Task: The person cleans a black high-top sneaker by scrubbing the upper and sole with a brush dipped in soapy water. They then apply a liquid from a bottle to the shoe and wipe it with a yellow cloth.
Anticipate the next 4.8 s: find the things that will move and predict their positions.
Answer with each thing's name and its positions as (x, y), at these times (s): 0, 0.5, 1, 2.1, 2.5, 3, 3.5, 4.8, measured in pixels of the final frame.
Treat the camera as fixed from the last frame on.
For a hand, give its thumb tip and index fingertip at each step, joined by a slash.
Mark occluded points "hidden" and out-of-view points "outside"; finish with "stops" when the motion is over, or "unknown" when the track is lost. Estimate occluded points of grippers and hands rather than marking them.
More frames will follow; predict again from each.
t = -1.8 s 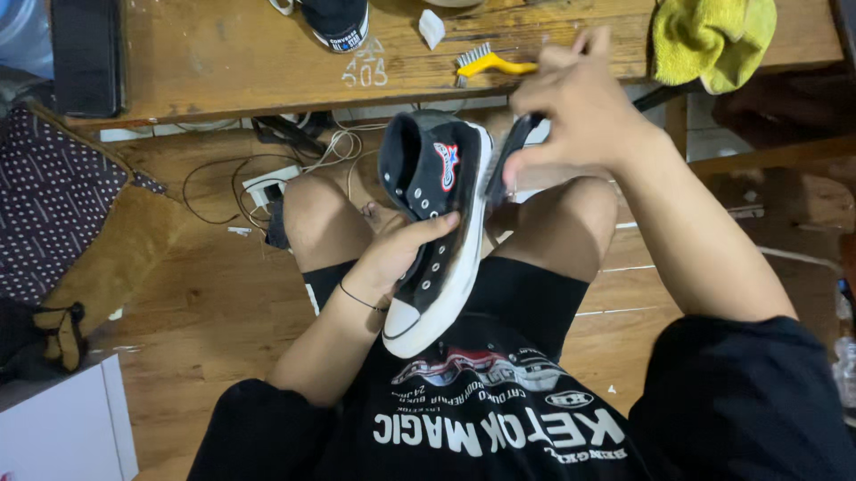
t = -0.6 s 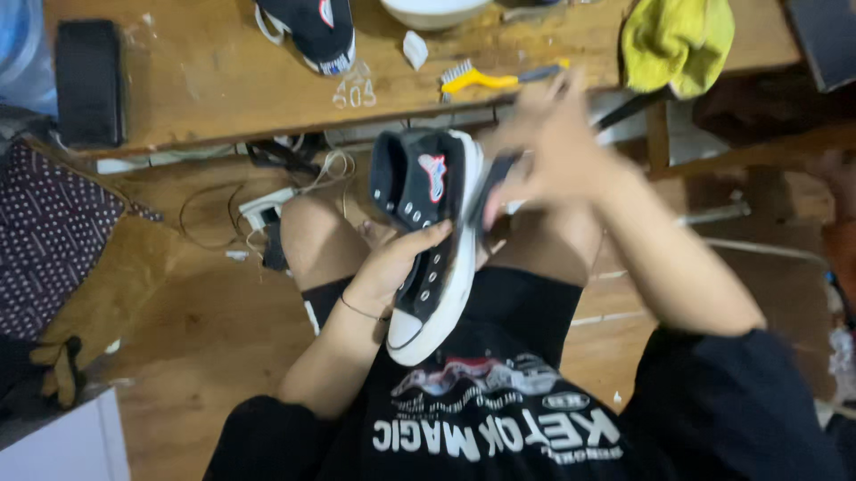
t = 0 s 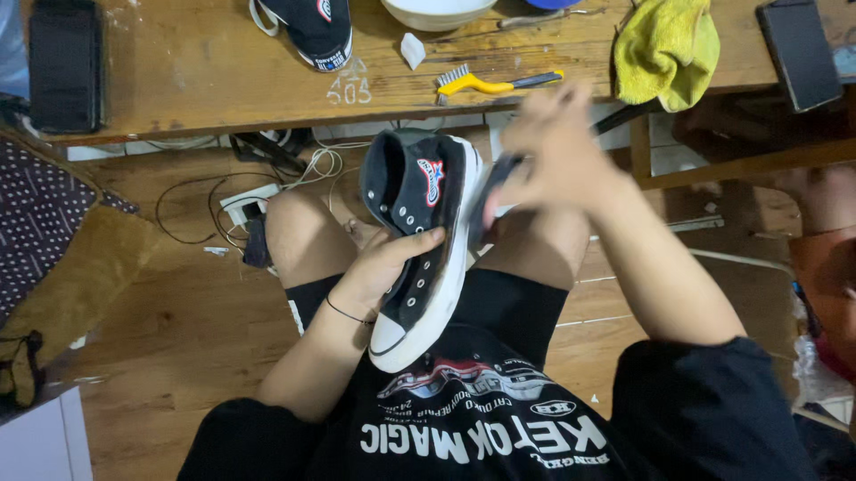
black high-top sneaker: (423, 243) (421, 240) (416, 253) (423, 261) (422, 260) (411, 241) (409, 238) (412, 247)
black scrub brush: (490, 194) (506, 165) (525, 186) (529, 195) (537, 154) (493, 203) (479, 231) (525, 176)
left hand: (440, 233)/(447, 218) (444, 236)/(443, 211) (433, 267)/(442, 233) (442, 273)/(453, 241) (437, 275)/(447, 236) (432, 242)/(440, 220) (429, 233)/(438, 220) (432, 256)/(441, 227)
right hand: (485, 225)/(481, 155) (496, 190)/(537, 144) (519, 227)/(560, 152) (527, 243)/(559, 151) (538, 203)/(563, 129) (481, 255)/(522, 169) (475, 280)/(499, 197) (515, 217)/(551, 144)

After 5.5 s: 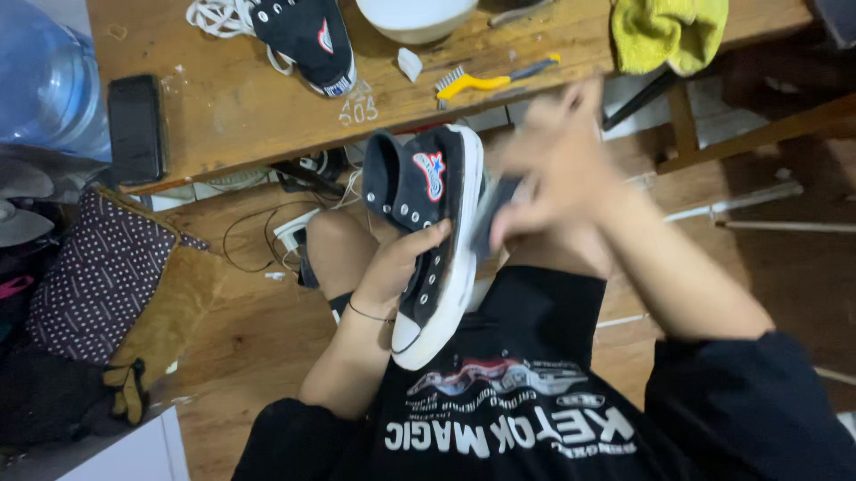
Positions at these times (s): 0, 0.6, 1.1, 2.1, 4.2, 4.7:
black high-top sneaker: (429, 237) (425, 230) (430, 229) (379, 166) (376, 178) (365, 174)
black scrub brush: (494, 211) (489, 216) (482, 202) outside (537, 56) (537, 56)
left hand: (447, 225)/(457, 225) (441, 217)/(451, 200) (444, 215)/(450, 203) (409, 178)/(388, 141) (378, 194)/(395, 166) (365, 178)/(373, 164)
right hand: (495, 246)/(493, 168) (490, 260)/(495, 186) (486, 244)/(480, 167) outside unknown

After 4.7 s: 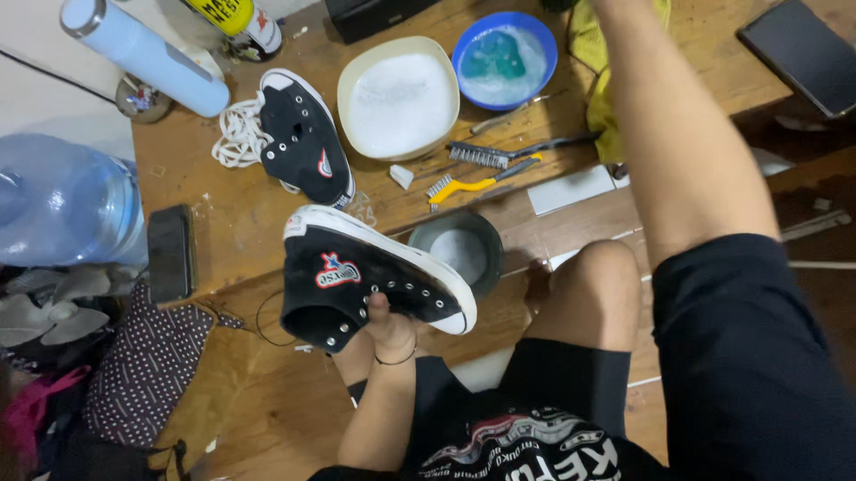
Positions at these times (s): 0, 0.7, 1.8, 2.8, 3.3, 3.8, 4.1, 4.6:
black high-top sneaker: (368, 277) (414, 341) (444, 269) (445, 275) (444, 276) (451, 271) stops
plastic bottle with red cap: (548, 99) (562, 249) (521, 266) (525, 278) stops
left hand: (367, 283)/(376, 264) (420, 335)/(408, 322) (447, 251)/(440, 257) (436, 255)/(415, 256) (437, 251)/(416, 255) (448, 244)/(439, 246) (452, 247)/(454, 252) (452, 250)/(458, 258)

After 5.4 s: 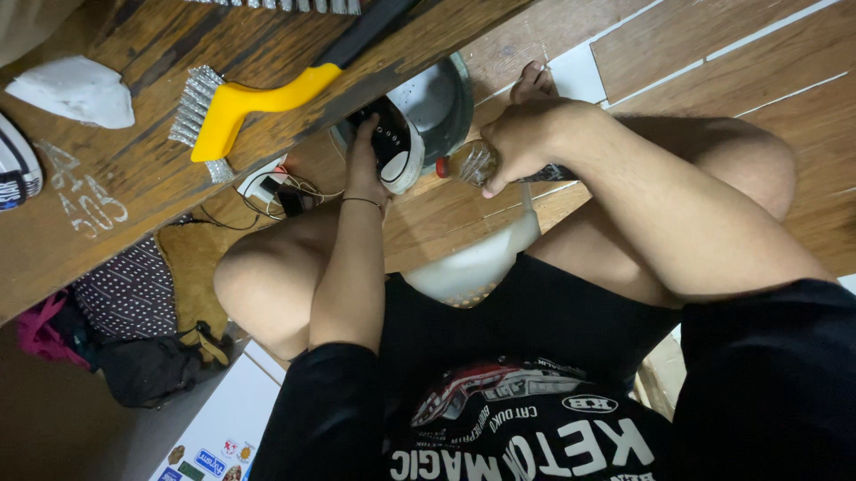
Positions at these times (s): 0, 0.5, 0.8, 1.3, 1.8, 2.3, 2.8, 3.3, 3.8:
plastic bottle with red cap: (495, 160) (501, 156) (501, 149) (503, 143) (504, 138) (503, 126) (505, 124) (504, 146) (504, 149)
left hand: (379, 108)/(377, 109) (377, 110)/(374, 111) (376, 114)/(384, 111) (385, 116)/(403, 123) (387, 121)/(396, 124) (387, 124)/(398, 128) (388, 126)/(397, 135) (384, 125)/(395, 130) (383, 125)/(394, 127)
right hand: (485, 204)/(497, 145) (489, 203)/(506, 141) (491, 187)/(502, 133) (490, 179)/(509, 131) (491, 173)/(498, 129) (490, 158)/(505, 119) (492, 153)/(502, 118) (481, 175)/(502, 141) (489, 183)/(506, 151)

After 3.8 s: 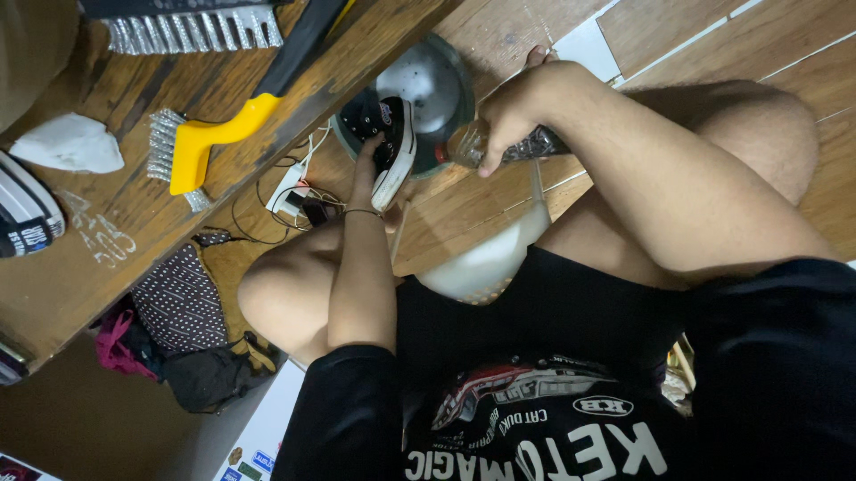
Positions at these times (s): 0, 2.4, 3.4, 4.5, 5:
black high-top sneaker: (385, 142) (377, 155) (365, 174) (355, 176) (361, 154)
yellow cloth: hidden outside outside (391, 202) (371, 211)
left hand: (382, 132)/(395, 132) (370, 142)/(393, 132) (349, 158)/(366, 141) (372, 180)/(381, 190) (384, 173)/(392, 184)

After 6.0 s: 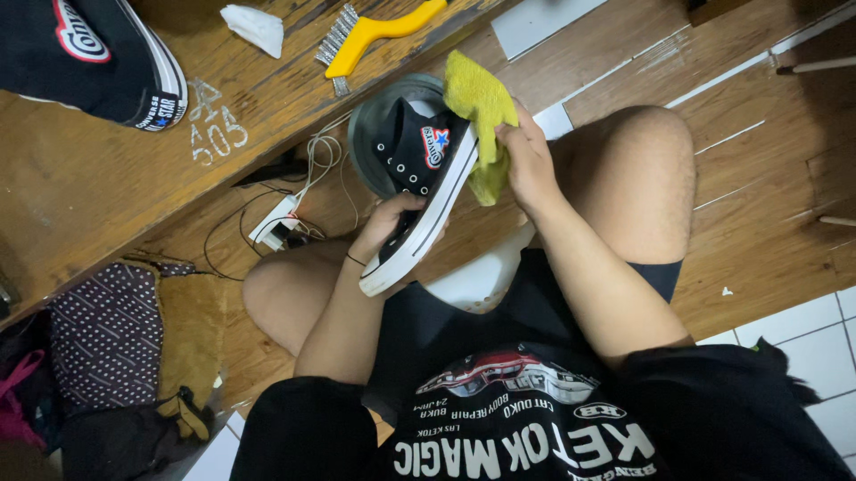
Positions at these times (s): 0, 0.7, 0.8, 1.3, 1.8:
black high-top sneaker: (420, 184) (414, 182) (409, 173) (399, 163) (405, 166)
yellow cloth: (481, 120) (441, 125) (427, 148) (580, 184) hidden
left hand: (440, 200)/(436, 211) (418, 179)/(419, 185) (421, 174)/(423, 181) (404, 161)/(408, 167) (402, 161)/(416, 161)
right hand: (502, 127)/(485, 97) (476, 153)/(449, 133) (461, 171)/(435, 157) (642, 198)/(614, 181) outside

